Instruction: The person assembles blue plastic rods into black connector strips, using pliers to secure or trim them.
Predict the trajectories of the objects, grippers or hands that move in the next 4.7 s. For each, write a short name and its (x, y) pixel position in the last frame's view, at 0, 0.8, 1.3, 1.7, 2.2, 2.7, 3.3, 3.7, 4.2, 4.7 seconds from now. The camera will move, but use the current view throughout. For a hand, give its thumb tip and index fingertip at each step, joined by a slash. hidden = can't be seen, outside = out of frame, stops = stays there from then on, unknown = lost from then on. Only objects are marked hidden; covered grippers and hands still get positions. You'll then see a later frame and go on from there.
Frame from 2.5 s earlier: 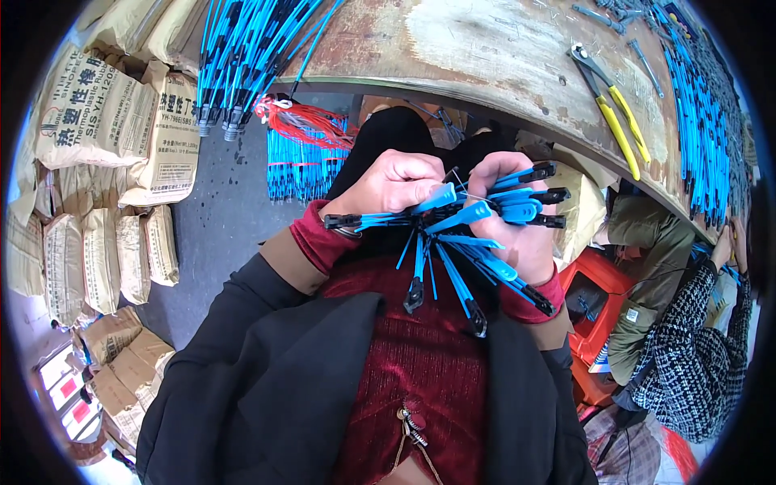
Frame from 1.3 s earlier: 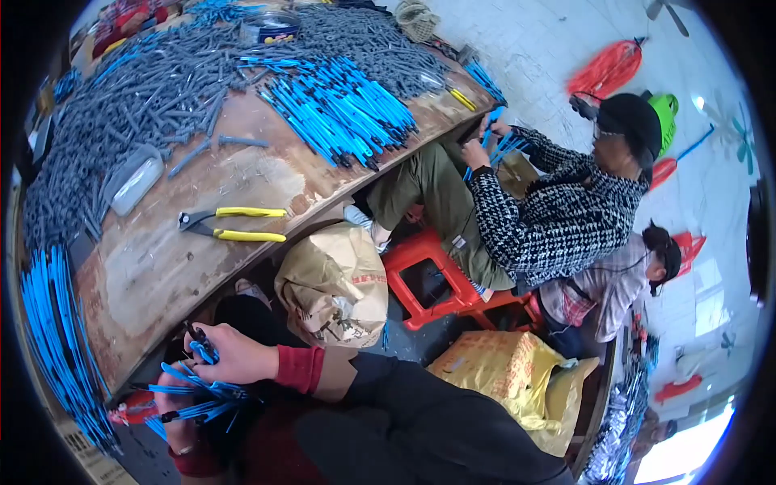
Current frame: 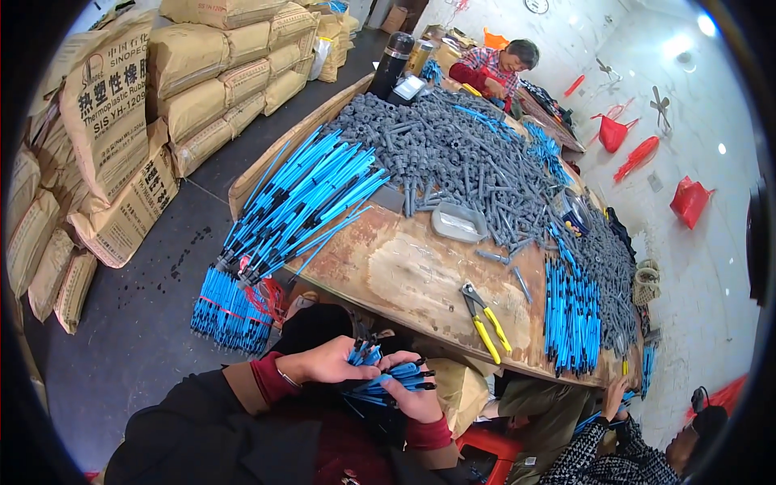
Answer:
blue rib bundle threaded on wire: (382, 376) (377, 362) (362, 364) (364, 377) (368, 377) (438, 379) (386, 380) (391, 380) (350, 389) (358, 384)
grey plastic hub tube: (521, 284) (521, 284) (521, 284) (521, 284) (521, 284) (521, 284) (521, 284) (523, 264) (359, 358) (364, 371)
left hand: (374, 378)/(371, 374) (372, 360)/(374, 357) (360, 362)/(362, 356) (365, 380)/(365, 373) (370, 383)/(373, 370) (537, 447)/(557, 444) (518, 283)/(531, 281) (514, 257)/(521, 252) (351, 371)/(367, 360) (353, 372)/(382, 356)
right hand: (381, 381)/(387, 365) (375, 366)/(388, 354) (365, 414)/(407, 350) (358, 390)/(364, 373) (358, 382)/(366, 377) (394, 388)/(395, 382) (377, 391)/(380, 381) (379, 389)/(380, 373) (349, 399)/(348, 376) (350, 389)/(359, 373)

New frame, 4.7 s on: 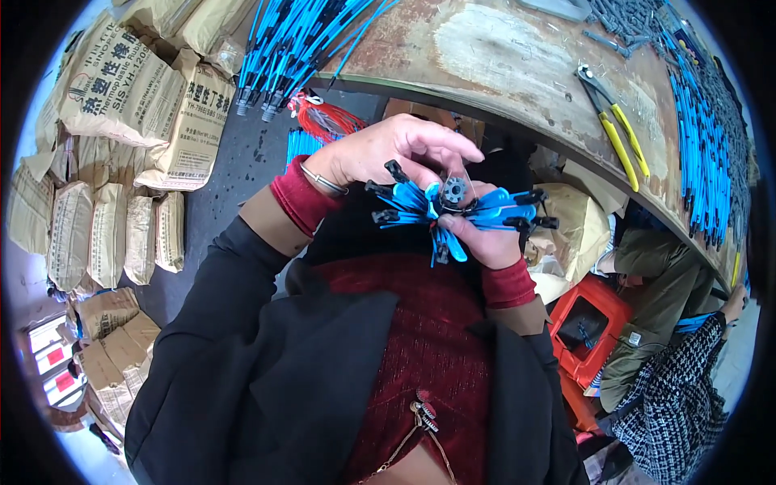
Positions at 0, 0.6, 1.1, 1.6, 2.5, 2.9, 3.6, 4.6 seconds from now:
blue rib bundle threaded on wire: (449, 212) (450, 200) (464, 168) (467, 176) (477, 221) (479, 222) (461, 225) (457, 163)
grey plastic hub tube: (453, 190) (456, 182) hidden hidden (484, 198) (481, 205) (460, 217) (452, 162)
left hand: (438, 193)/(477, 166) (441, 182)/(474, 170) (453, 158)/(468, 141) (462, 189)/(469, 164) (470, 207)/(482, 188) (465, 218)/(484, 196) (458, 219)/(510, 168) (457, 190)/(447, 160)
right hand: (440, 221)/(452, 196) (441, 210)/(460, 186) (453, 181)/(476, 166) (464, 208)/(470, 186) (476, 222)/(489, 206) (474, 226)/(479, 196) (456, 243)/(436, 176) (476, 188)/(504, 163)

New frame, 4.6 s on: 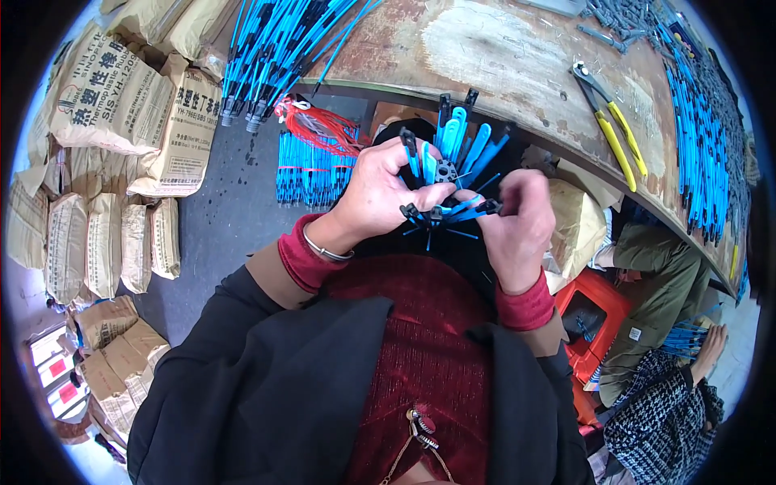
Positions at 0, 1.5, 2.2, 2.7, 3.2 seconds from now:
blue rib bundle threaded on wire: (449, 172) (465, 175) (477, 176) (469, 165) (485, 175)
grey plastic hub tube: (444, 172) (463, 181) hidden hidden hidden
left hand: (448, 201)/(438, 169) (469, 202)/(463, 177) (473, 213)/(478, 200) (472, 191)/(470, 184) (486, 209)/(488, 198)
right hand: (468, 198)/(497, 171) (467, 207)/(462, 191) (485, 194)/(489, 191) (578, 207)/(595, 189) unknown

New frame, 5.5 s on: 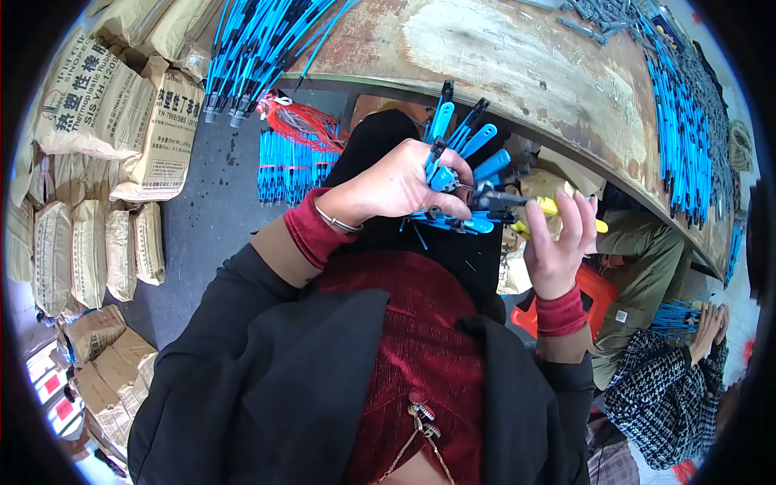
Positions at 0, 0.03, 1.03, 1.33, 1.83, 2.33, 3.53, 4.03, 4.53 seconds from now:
blue rib bundle threaded on wire: (463, 170) (463, 170) (452, 177) (455, 190) (451, 179) (456, 179) (372, 86) outside outside
grey plastic hub tube: hidden hidden (443, 189) (442, 204) (439, 189) hidden outside hidden hidden
yellow-handled pliers: (536, 209) (533, 206) (487, 231) (475, 265) (478, 246) (496, 227) (610, 179) (598, 115) (602, 85)
left hand: (466, 220)/(468, 191) (466, 220)/(467, 190) (442, 234)/(460, 197) (439, 246)/(461, 213) (445, 230)/(462, 200) (459, 226)/(466, 193) (359, 53)/(368, 39) outside unknown
right hand: (546, 224)/(533, 203) (541, 226)/(529, 201) (482, 280)/(492, 220) (487, 319)/(452, 275) (485, 292)/(465, 244) (511, 261)/(509, 202) (580, 210)/(587, 176) (592, 155)/(602, 119) (582, 116)/(598, 97)

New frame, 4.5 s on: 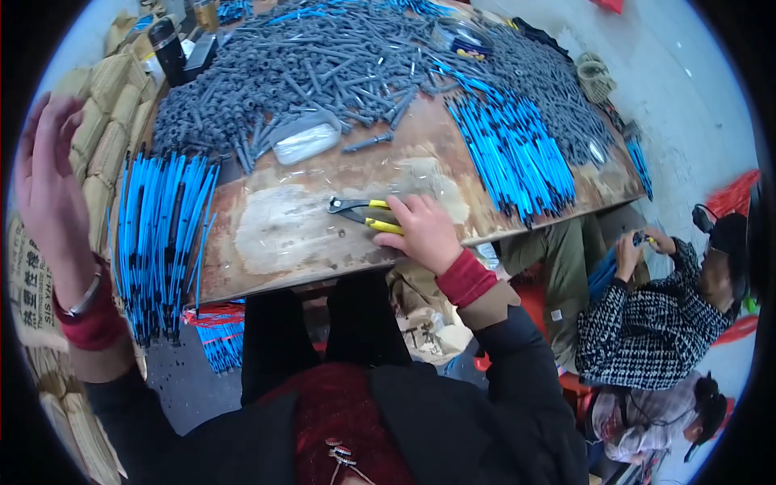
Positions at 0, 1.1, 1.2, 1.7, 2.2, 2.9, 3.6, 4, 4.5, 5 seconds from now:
yellow-handled pliers: (370, 215) (389, 227) stops
bunch of blue ribs with black tips: hidden (484, 97) (482, 128) (389, 187) (389, 204) (384, 191) (387, 196) (384, 194) (384, 197) (390, 198)
left hand: (54, 122)/(64, 98) (361, 139)/(364, 138) (360, 138)/(367, 139) (379, 148)/(389, 143) (381, 142)/(394, 144) (383, 143)/(389, 134) (384, 148)/(396, 151) (373, 140)/(387, 138) (377, 147)/(388, 146) (376, 148)/(388, 148)
right hand: (389, 226)/(395, 200) (483, 109)/(484, 113) (472, 127)/(466, 136) (461, 133)/(469, 129) (467, 138)/(464, 156) (427, 175)/(434, 187) (506, 95)/(506, 107) (427, 178)/(437, 186) (496, 133)/(502, 140) (450, 186)/(449, 187)

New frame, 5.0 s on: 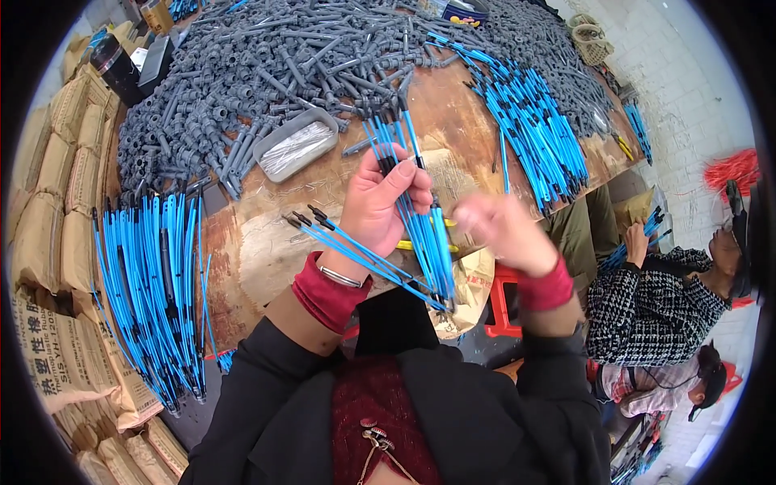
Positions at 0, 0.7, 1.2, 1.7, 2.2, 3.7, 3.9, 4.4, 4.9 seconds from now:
bunch of blue ribs with black tips: (418, 218) (419, 215) (422, 219) (421, 204) (411, 175) (436, 220) (435, 217) (434, 231) (433, 231)
loose folded blue ribs: hidden hidden hidden (464, 42) (463, 51) (433, 85) (436, 86) (447, 103) (447, 103)
left hand: (396, 159)/(409, 156) (398, 155)/(418, 152) (422, 180)/(419, 157) (417, 180)/(423, 157) (404, 181)/(421, 168) (433, 195)/(446, 190) (427, 196)/(441, 191) (436, 199)/(450, 197) (428, 188)/(439, 187)
right hand: (477, 190)/(474, 188) (571, 108)/(568, 111) (455, 224)/(469, 227) (465, 187)/(461, 180) (488, 58)/(487, 53) (454, 100)/(453, 82) (457, 94)/(457, 74) (493, 129)/(502, 130) (532, 141)/(543, 145)

